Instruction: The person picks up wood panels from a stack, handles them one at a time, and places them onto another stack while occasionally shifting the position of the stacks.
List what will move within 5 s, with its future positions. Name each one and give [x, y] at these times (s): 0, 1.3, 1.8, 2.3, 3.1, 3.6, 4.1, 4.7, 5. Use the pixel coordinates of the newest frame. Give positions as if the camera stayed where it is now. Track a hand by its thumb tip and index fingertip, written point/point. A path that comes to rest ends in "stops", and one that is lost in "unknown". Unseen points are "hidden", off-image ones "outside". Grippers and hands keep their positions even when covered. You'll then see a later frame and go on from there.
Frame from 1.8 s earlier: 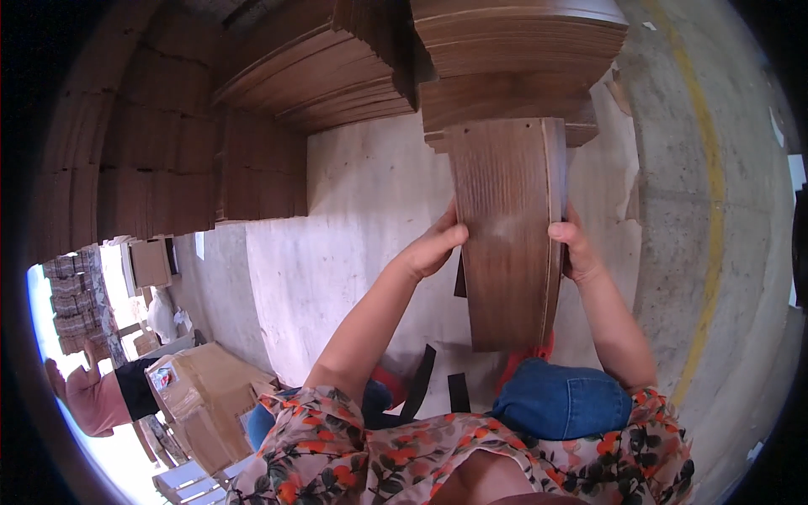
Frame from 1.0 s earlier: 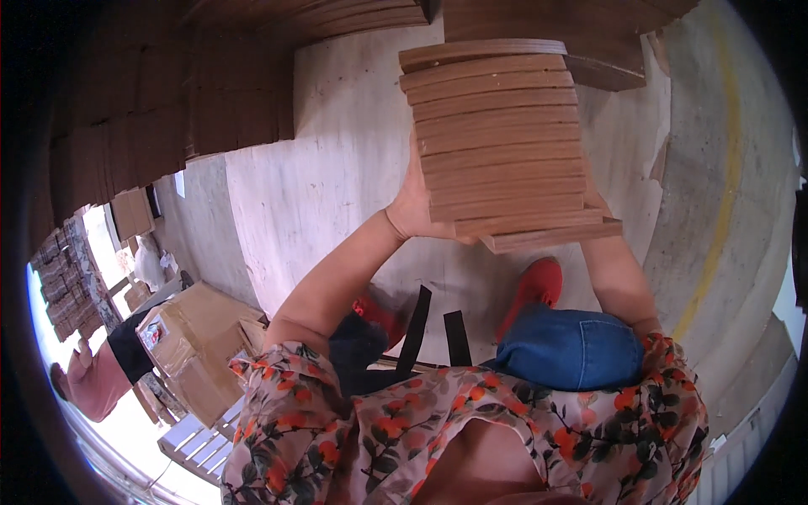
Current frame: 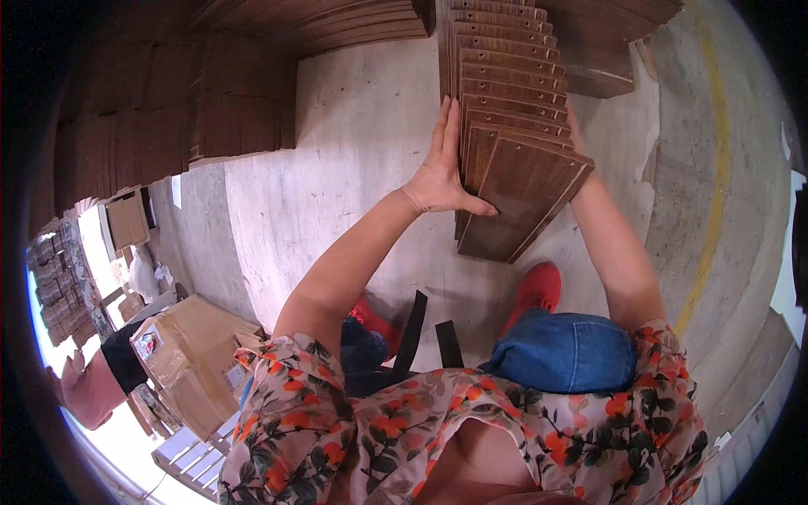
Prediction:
bundle of brown wood panels: [511, 139] [521, 185] [529, 220] [505, 225] [479, 227] [470, 211] [481, 205] [432, 181] [355, 124]
left hand: [490, 211]/[451, 99] [471, 276]/[441, 169] [468, 289]/[479, 191] [492, 232]/[520, 138] [320, 207]/[328, 210] [373, 234]/[400, 236] [412, 218]/[431, 213] [364, 193]/[379, 190] [292, 120]/[311, 121]
right hand: [559, 88]/[524, 83] [590, 191]/[561, 187] [611, 255]/[588, 251] [575, 223]/[551, 225] [591, 200]/[582, 196] [565, 153]/[573, 140] [582, 120]/[550, 149] [533, 164]/[523, 164] [437, 106]/[434, 110]

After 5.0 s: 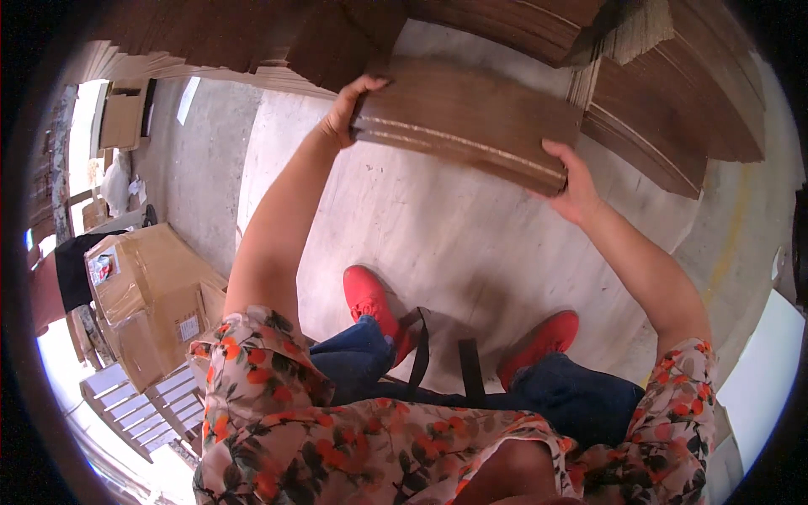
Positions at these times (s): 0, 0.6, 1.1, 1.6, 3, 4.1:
bundle of brown wood panels: [467, 122] [466, 99] [487, 45] [483, 47] [472, 35] [472, 35]
bundle of brown wood panels: [644, 124] [644, 124] [644, 124] [644, 124] [648, 201] [627, 238]
left hand: [382, 80]/[396, 91] [408, 91]/[429, 100] [426, 27]/[442, 38] [401, 26]/[425, 35] [575, 264]/[575, 259] [600, 214]/[577, 207]
right hand: [548, 144]/[533, 143] [559, 118]/[541, 115] [587, 73]/[559, 76] [517, 113]/[512, 109] [684, 186]/[671, 177] [641, 202]/[617, 196]

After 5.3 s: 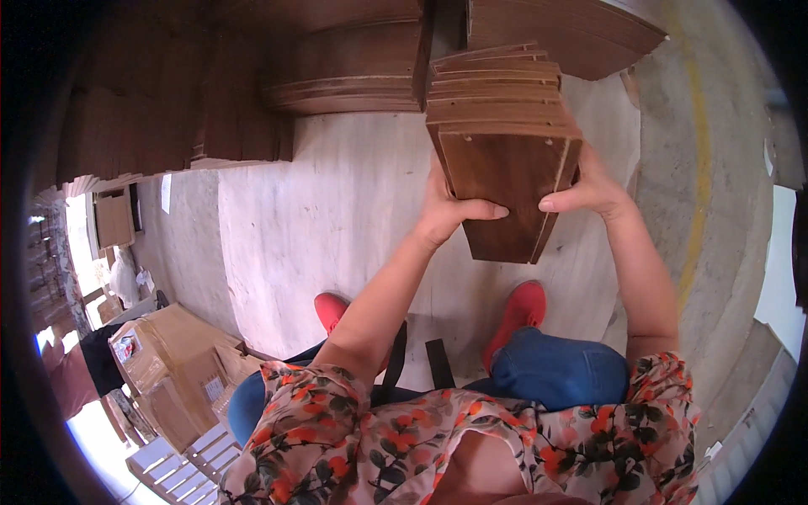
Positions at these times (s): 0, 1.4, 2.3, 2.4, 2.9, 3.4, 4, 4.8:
bundle of brown wood panels: [501, 151] [534, 173] [506, 186] [489, 200] [342, 72] [330, 64] [359, 51] [362, 51]
left hand: [499, 212]/[479, 148] [512, 245]/[489, 142] [497, 224]/[464, 144] [483, 210]/[470, 137] [394, 21]/[404, 42] [237, 102]/[216, 87] [230, 68]/[257, 62] [210, 89]/[253, 66]
right hand: [544, 200]/[547, 100] [564, 234]/[577, 137] [537, 197]/[539, 128] [538, 180]/[532, 130] [419, 48]/[429, 55] [418, 34]/[446, 54] [447, 3]/[449, 14] [428, 10]/[432, 41]

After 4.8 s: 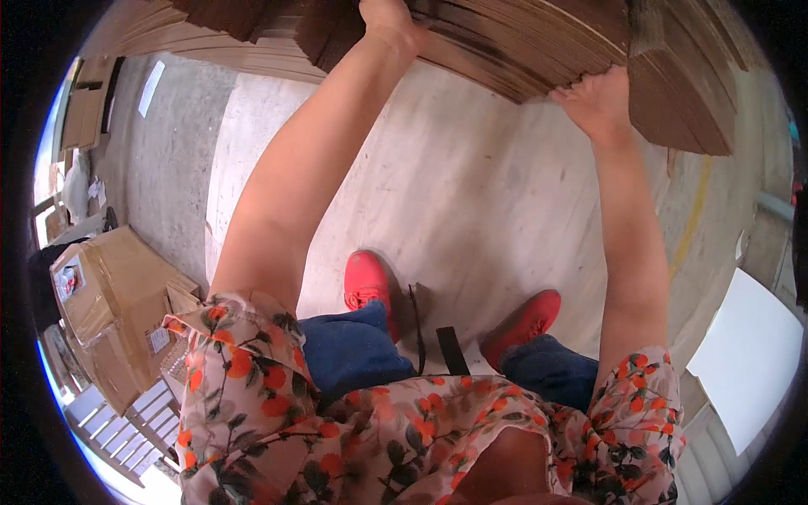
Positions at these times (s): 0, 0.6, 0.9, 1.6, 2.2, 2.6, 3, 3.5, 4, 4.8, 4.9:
bundle of brown wood panels: [524, 32] [496, 26] [481, 19] outside outside stops
bundle of brown wood panels: [688, 76] [688, 76] [688, 76] [688, 76] [688, 76] [688, 76] [688, 76] [688, 76] [688, 76] [693, 86] [676, 88]
left hand: outside [437, 53]/[427, 46] [437, 60]/[439, 66] [436, 24]/[444, 37] [411, 49]/[407, 80] [416, 67]/[422, 105] [453, 37]/[468, 42] [472, 43]/[484, 42] [415, 8]/[403, 31] [651, 15]/[623, 16] [657, 21]/[630, 20]
right hand: [613, 48]/[573, 59] [512, 91]/[509, 83] [581, 103]/[577, 96] [618, 48]/[577, 49] [702, 167]/[685, 159] outside outside outside outside [727, 146]/[704, 143] [731, 136]/[707, 127]

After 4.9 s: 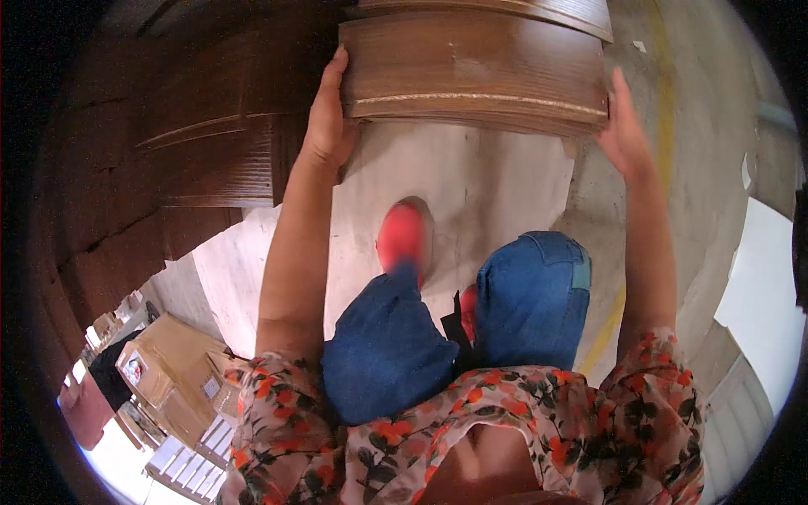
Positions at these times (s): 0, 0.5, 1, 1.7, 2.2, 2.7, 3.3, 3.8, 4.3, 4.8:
bundle of brown wood panels: [473, 69] [481, 83] [488, 100] [516, 155] [486, 232] [459, 247] [392, 226] [433, 180] [431, 174] [437, 185]
left hand: [336, 50]/[357, 45] [358, 77]/[366, 85] [377, 80]/[384, 85] [368, 162]/[385, 165] [452, 294]/[431, 189] [416, 278]/[395, 204] [415, 291]/[424, 245] [430, 240]/[379, 150] [427, 226]/[370, 139] [438, 238]/[379, 149]
right hand: [616, 77]/[583, 76] [604, 74]/[576, 74] [590, 127]/[556, 120] [572, 157]/[560, 137] [504, 283]/[513, 211] [468, 280]/[478, 224] [429, 279]/[446, 186] [451, 232]/[456, 160] [452, 213]/[447, 154] [454, 225]/[456, 163]

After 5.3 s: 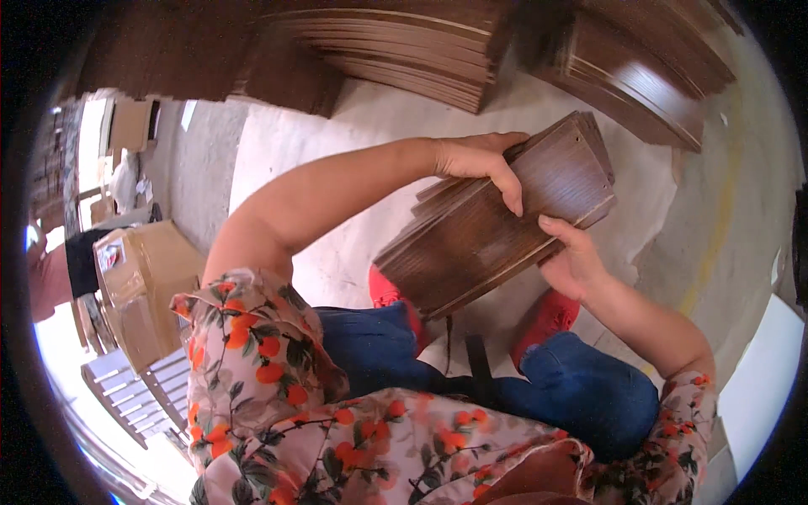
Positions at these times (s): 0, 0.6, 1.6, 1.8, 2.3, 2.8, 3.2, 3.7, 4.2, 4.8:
bundle of brown wood panels: [499, 215] [387, 171] [382, 143] [387, 128] [365, 113] [381, 106] [394, 100] stops
bundle of brown wood panels: [627, 86] [627, 86] [627, 86] [627, 86] [627, 86] [627, 86] [627, 86] [627, 86] [637, 89] [637, 121]
left hand: [517, 209]/[531, 155] [439, 176]/[452, 146] [332, 113]/[365, 124] [311, 138]/[327, 149] [337, 97]/[371, 102] [353, 104]/[404, 123] [438, 179]/[438, 195] [504, 169]/[481, 155] [567, 9]/[554, 33] [549, 59]/[547, 79]
right hand: [546, 217]/[528, 198] [440, 187]/[427, 184] [488, 169]/[498, 160] [478, 140]/[491, 145] [464, 97]/[458, 109] [483, 114]/[469, 135] [598, 150]/[594, 152] [699, 178]/[686, 172] [700, 121]/[674, 115] [695, 139]/[679, 124]

